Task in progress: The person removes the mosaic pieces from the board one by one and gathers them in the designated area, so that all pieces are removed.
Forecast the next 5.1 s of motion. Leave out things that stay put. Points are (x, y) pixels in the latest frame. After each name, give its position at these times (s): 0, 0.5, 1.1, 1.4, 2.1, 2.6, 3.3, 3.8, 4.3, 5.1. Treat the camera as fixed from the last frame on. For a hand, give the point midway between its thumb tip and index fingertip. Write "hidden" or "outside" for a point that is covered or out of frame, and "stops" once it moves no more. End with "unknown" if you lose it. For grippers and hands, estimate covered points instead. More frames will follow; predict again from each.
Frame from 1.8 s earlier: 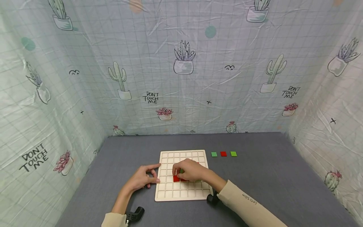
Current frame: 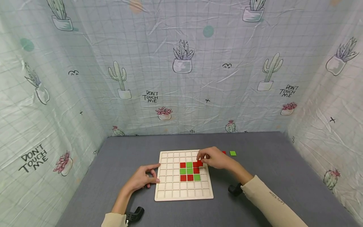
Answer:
red square mosaic tile: (200, 163) (216, 157) (233, 153) (240, 152) stops
right hand: (198, 161) (216, 154) (233, 150) (239, 150) (241, 151) (242, 152) (242, 154) (242, 154) (241, 153) (227, 150)

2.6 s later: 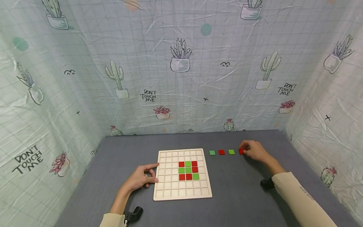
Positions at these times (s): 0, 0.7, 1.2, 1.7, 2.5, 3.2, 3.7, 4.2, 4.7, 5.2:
right hand: (241, 151) (240, 153) (240, 153) (240, 152) (226, 149) (203, 151) (189, 154) (182, 159) (180, 164) (179, 165)

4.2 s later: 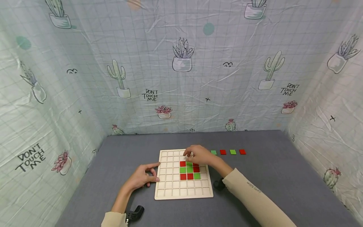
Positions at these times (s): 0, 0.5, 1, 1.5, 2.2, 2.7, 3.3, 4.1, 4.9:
red square mosaic tile: (183, 164) (183, 164) (183, 164) (183, 164) (182, 163) (183, 164) (187, 161) (209, 159) (216, 160)
right hand: (184, 159) (181, 164) (181, 165) (181, 165) (181, 162) (181, 162) (186, 159) (208, 158) (216, 159)

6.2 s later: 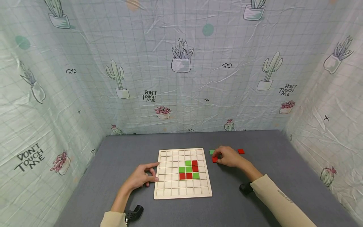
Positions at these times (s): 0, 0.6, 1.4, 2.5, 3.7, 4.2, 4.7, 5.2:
right hand: (215, 160) (214, 161) (213, 161) (199, 158) (180, 167) stops

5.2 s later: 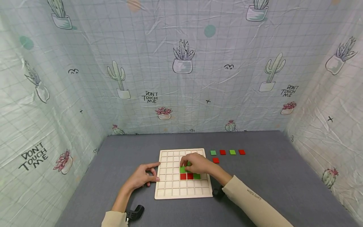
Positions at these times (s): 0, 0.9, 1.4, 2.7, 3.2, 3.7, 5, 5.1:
green square mosaic tile: (183, 170) (191, 167) (210, 162) (225, 159) stops
right hand: (182, 170) (190, 165) (209, 160) (224, 161) stops

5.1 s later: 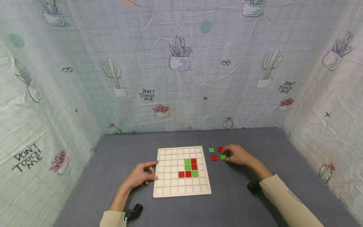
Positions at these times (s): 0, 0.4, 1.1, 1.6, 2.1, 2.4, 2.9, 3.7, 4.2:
right hand: (222, 158) (216, 156) (191, 161) (180, 170) (180, 175) (180, 176) (180, 176) (181, 175) (181, 173)

